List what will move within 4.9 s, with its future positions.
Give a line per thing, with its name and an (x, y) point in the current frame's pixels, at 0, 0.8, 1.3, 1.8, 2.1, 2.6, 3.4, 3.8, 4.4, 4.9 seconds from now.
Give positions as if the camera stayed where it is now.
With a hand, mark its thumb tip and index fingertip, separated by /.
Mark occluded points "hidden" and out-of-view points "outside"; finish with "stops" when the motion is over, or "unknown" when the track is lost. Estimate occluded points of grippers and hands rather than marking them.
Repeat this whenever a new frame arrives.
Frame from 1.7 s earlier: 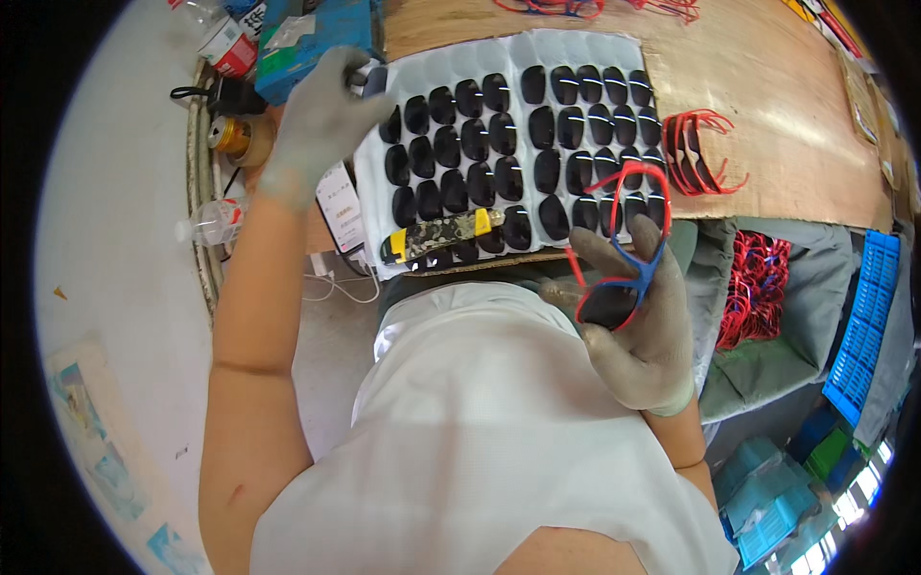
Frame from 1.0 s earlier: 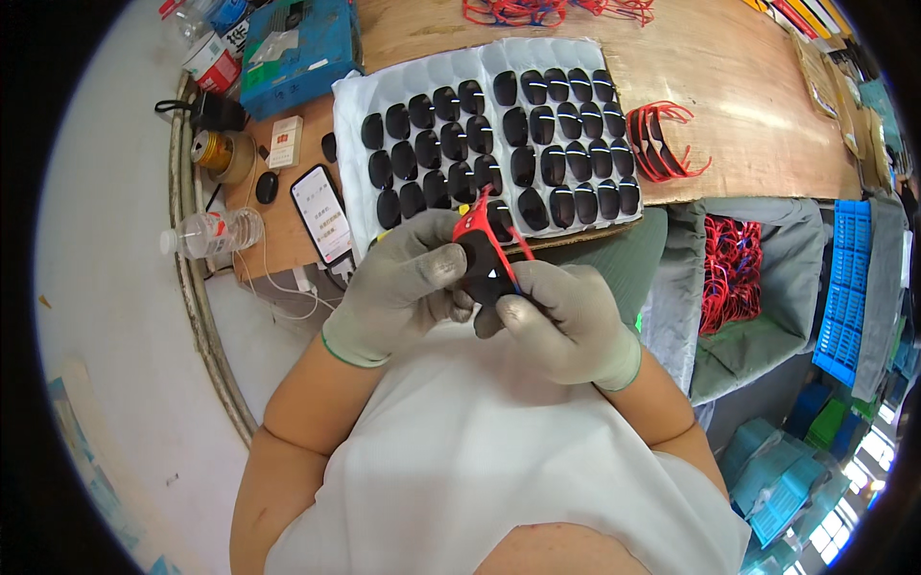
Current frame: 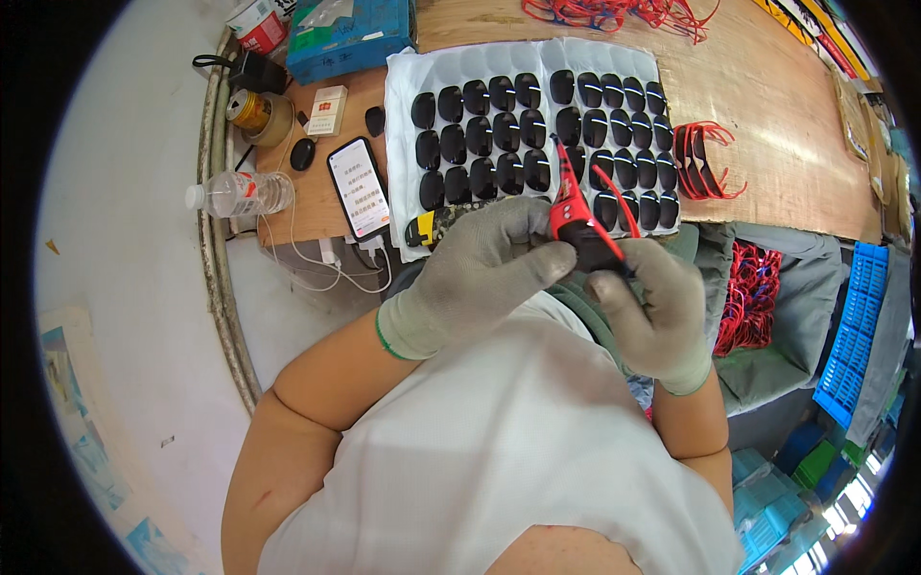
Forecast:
red and blue sunglasses frame: (590, 241) (593, 273) (748, 151) (704, 158) (706, 159) (708, 158) stops
red and blue sunglasses frame: hidden hidden hidden hidden (475, 20) (504, 39) (470, 0) (474, 8) outside outside
dark sunglass lens: (584, 247) (590, 272) (747, 139) (703, 147) (704, 148) (706, 146) stops
dark sunglass lens: (563, 86) (563, 86) (563, 86) (563, 86) (563, 86) (563, 86) (562, 83) (562, 142) (632, 211) (595, 193)
left hand: (572, 249)/(577, 242) (590, 286)/(607, 249) outside outside (481, 9)/outside (507, 26)/(501, 29) outside outside outside outside
right hand: (598, 278)/(601, 262) (613, 352)/(583, 304) (747, 172)/(752, 157) (709, 166)/(707, 162) (713, 166)/(715, 160) (704, 109)/(709, 95) (562, 92)/(577, 83) (565, 168)/(583, 158) (630, 223)/(630, 202) (587, 209)/(595, 183)

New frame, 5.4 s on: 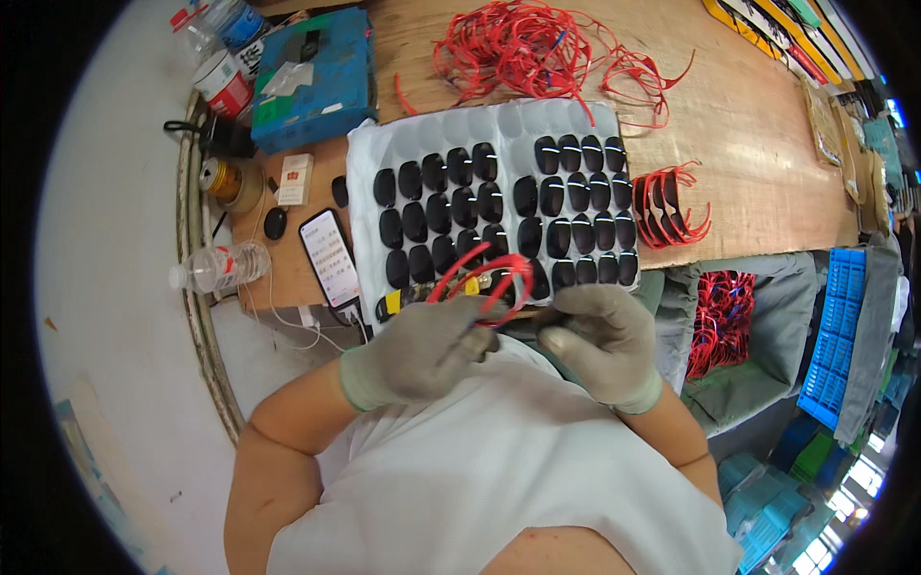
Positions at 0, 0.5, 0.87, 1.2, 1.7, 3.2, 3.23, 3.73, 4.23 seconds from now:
red and blue sunglasses frame: (486, 295) (532, 368) (483, 383) (488, 368) (473, 380) (642, 243) (646, 243) (612, 282) (544, 335)
dark sunglass lens: (548, 319) (553, 388) (498, 398) (507, 380) (486, 395) (651, 293) (651, 290) (621, 324) hidden
dark sunglass lens: (485, 161) (485, 161) (485, 161) (485, 161) (485, 161) (485, 161) (481, 154) (569, 274) (537, 346)
left hand: (486, 333)/(500, 313) (520, 404)/(531, 388) (466, 417)/(489, 407) (475, 401)/(495, 379) (457, 412)/(470, 385) (485, 157)/(463, 144) (486, 159)/(464, 142) (567, 273)/(543, 243) (511, 333)/(523, 320)
right hand: (551, 337)/(551, 299) (571, 387)/(542, 369) (530, 391)/(496, 391) (529, 361)/(508, 378) (493, 412)/(485, 389) (653, 328)/(643, 309) (649, 326)/(641, 297) (612, 330)/(610, 263) (553, 374)/(530, 357)

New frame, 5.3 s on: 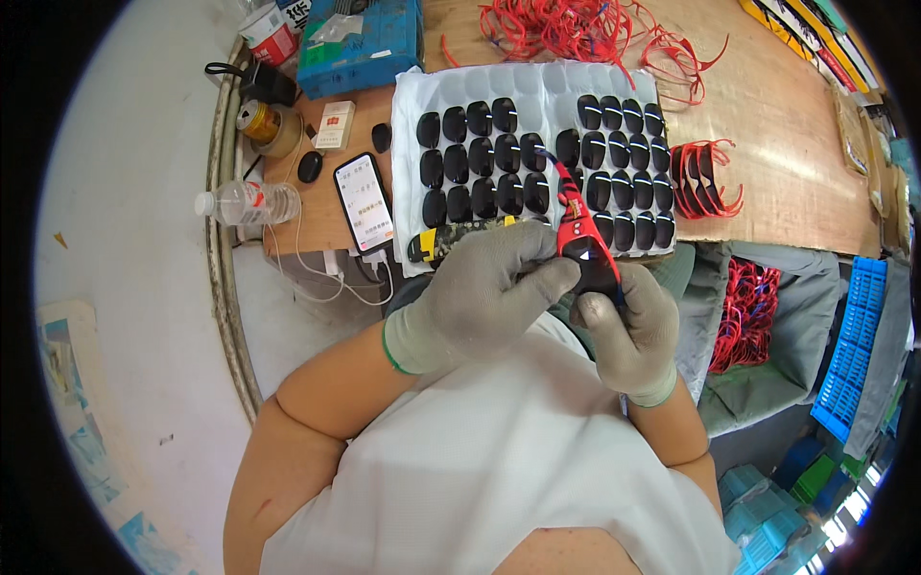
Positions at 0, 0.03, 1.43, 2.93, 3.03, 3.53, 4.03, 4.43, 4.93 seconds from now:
red and blue sunglasses frame: (594, 266) (595, 267) (622, 290) hidden hidden (707, 177) stops
red and blue sunglasses frame: hidden hidden hidden (460, 149) (501, 199) (566, 240) (576, 273) (561, 284) (546, 297)
dark sunglass lens: (587, 266) (589, 265) (631, 289) hidden hidden (703, 162) stops
dark sunglass lens: (653, 119) (653, 119) (653, 119) (677, 103) (669, 118) (580, 267) (594, 285) (569, 297) (552, 310)
left hand: (565, 274)/(567, 272) (568, 272)/(571, 272) (650, 285)/(637, 262) (456, 167)/(469, 147) (486, 220)/(500, 190) (580, 299)/(581, 225) (570, 318)/(557, 287) (546, 325)/(551, 305) (518, 327)/(541, 315)
right hand: (585, 305)/(585, 282) (585, 304)/(586, 283) (625, 331)/(634, 314) (682, 119)/(681, 113) (684, 139)/(679, 115) (607, 291)/(603, 240) (613, 292)/(610, 263) (603, 279)/(569, 278) (587, 300)/(557, 307)

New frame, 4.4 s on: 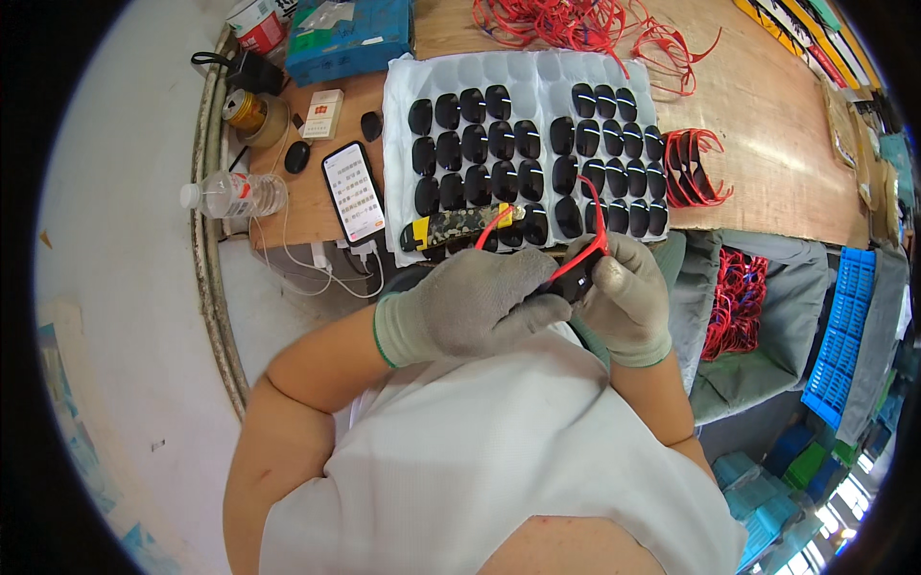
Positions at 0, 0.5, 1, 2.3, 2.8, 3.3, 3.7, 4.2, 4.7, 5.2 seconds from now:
red and blue sunglasses frame: (561, 270) (548, 283) (572, 286) (594, 271) (683, 228) (618, 235) (607, 234) (591, 233) (607, 245) (623, 228)
dark sunglass lens: (573, 282) (557, 295) (585, 297) (638, 288) (666, 262) (632, 269) hidden hidden hidden hidden
dark sunglass lens: (498, 102) (498, 102) (498, 102) (498, 102) (499, 82) (577, 225) (586, 253) (579, 244) (593, 256) (612, 224)
left hand: (547, 312)/(551, 291) (520, 314)/(542, 302) (532, 323)/(540, 309) (573, 240)/(581, 224) (514, 100)/(494, 84) (564, 216)/(546, 200) (568, 235)/(564, 220) (558, 219)/(562, 229) (579, 227)/(583, 238) (586, 246)/(585, 243)
right hand: (605, 264)/(569, 264) (590, 285)/(559, 293) (599, 284)/(569, 293) (618, 303)/(607, 272) (637, 275)/(641, 216) (622, 283)/(588, 222) (581, 286)/(575, 254) (586, 278)/(570, 280) (596, 282)/(599, 267) (603, 268)/(605, 259)

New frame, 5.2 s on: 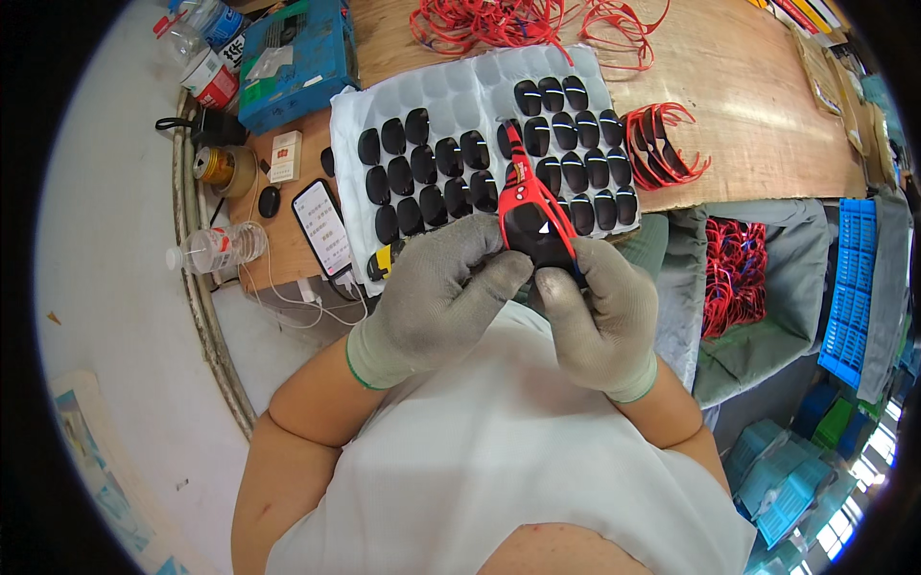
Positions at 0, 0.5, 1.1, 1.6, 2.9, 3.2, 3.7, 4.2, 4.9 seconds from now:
red and blue sunglasses frame: (547, 241) (510, 236) (680, 132) (673, 139) stops
red and blue sunglasses frame: hidden hidden hidden (410, 45) (488, 243) (530, 328) (510, 315) (470, 301) (482, 301)
dark sunglass lens: (540, 237) (509, 233) (680, 117) (666, 123) stops
dark sunglass lens: (576, 92) (576, 92) (576, 92) (576, 92) (503, 251) (542, 338) (523, 318) (493, 296) (506, 297)
left hand: (521, 261)/(526, 256) (501, 255)/(528, 231) (447, 85)/(452, 74) (420, 21)/(402, 36) (482, 282)/(489, 267) (513, 366)/(522, 355) (492, 348)/(508, 319) (455, 334)/(473, 303) (468, 274)/(477, 238)
right hand: (546, 280)/(546, 270) (537, 276)/(537, 268) (682, 129)/(683, 135) (678, 124)/(682, 119) (521, 264)/(521, 226) (558, 331)/(542, 324) (554, 297)/(527, 315) (507, 316)/(495, 310) (514, 307)/(520, 258)

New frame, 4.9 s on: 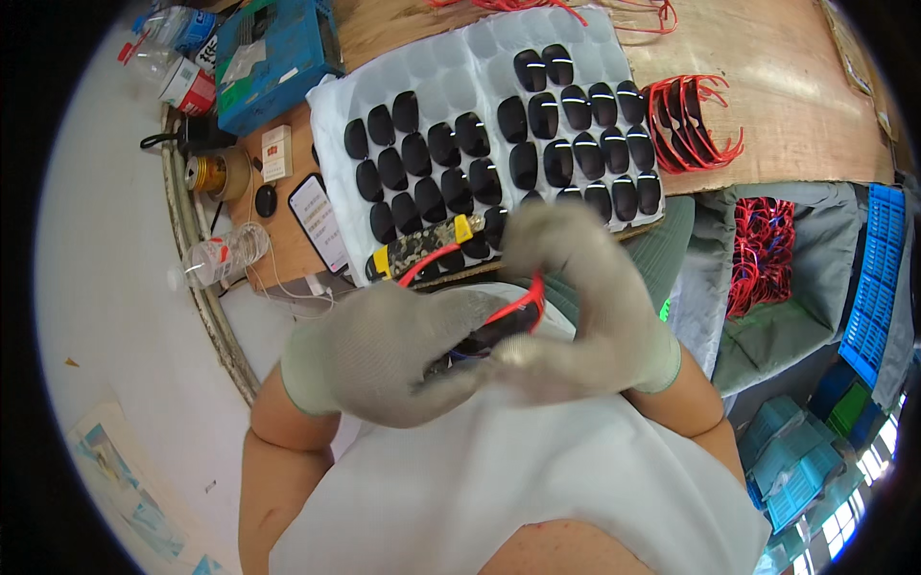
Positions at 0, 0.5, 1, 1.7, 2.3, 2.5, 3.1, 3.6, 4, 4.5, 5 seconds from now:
red and blue sunglasses frame: (475, 333) (501, 269) (502, 272) (518, 275) (530, 268) (535, 264) (501, 249) (524, 295) (502, 278) (499, 280) (539, 254)
dark sunglass lens: (501, 329) (530, 316) hidden hidden hidden hidden hidden hidden hidden hidden hidden
dark sunglass lens: (406, 112) (407, 102) (476, 277) (508, 285) (524, 284) (528, 283) (498, 262) (524, 309) (493, 275) (491, 279) (539, 243)
left hand: (460, 300)/(469, 254) (413, 111)/(399, 105) (477, 288)/(451, 243) (475, 266)/(485, 259) (495, 271)/(504, 264) (509, 256)/(516, 264) (472, 244)/(490, 264) (485, 308)/(499, 311) (482, 298)/(488, 302) (471, 267)/(500, 250) (507, 229)/(531, 231)
right hand: (510, 342)/(517, 286) (549, 332)/(511, 231) (506, 331)/(508, 286) (541, 321)/(529, 310) (555, 315)/(545, 316) (561, 307)/(550, 302) (523, 290)/(523, 285) (530, 336)/(535, 338) (510, 308)/(516, 314) (511, 315)/(524, 315) (561, 259)/(531, 267)

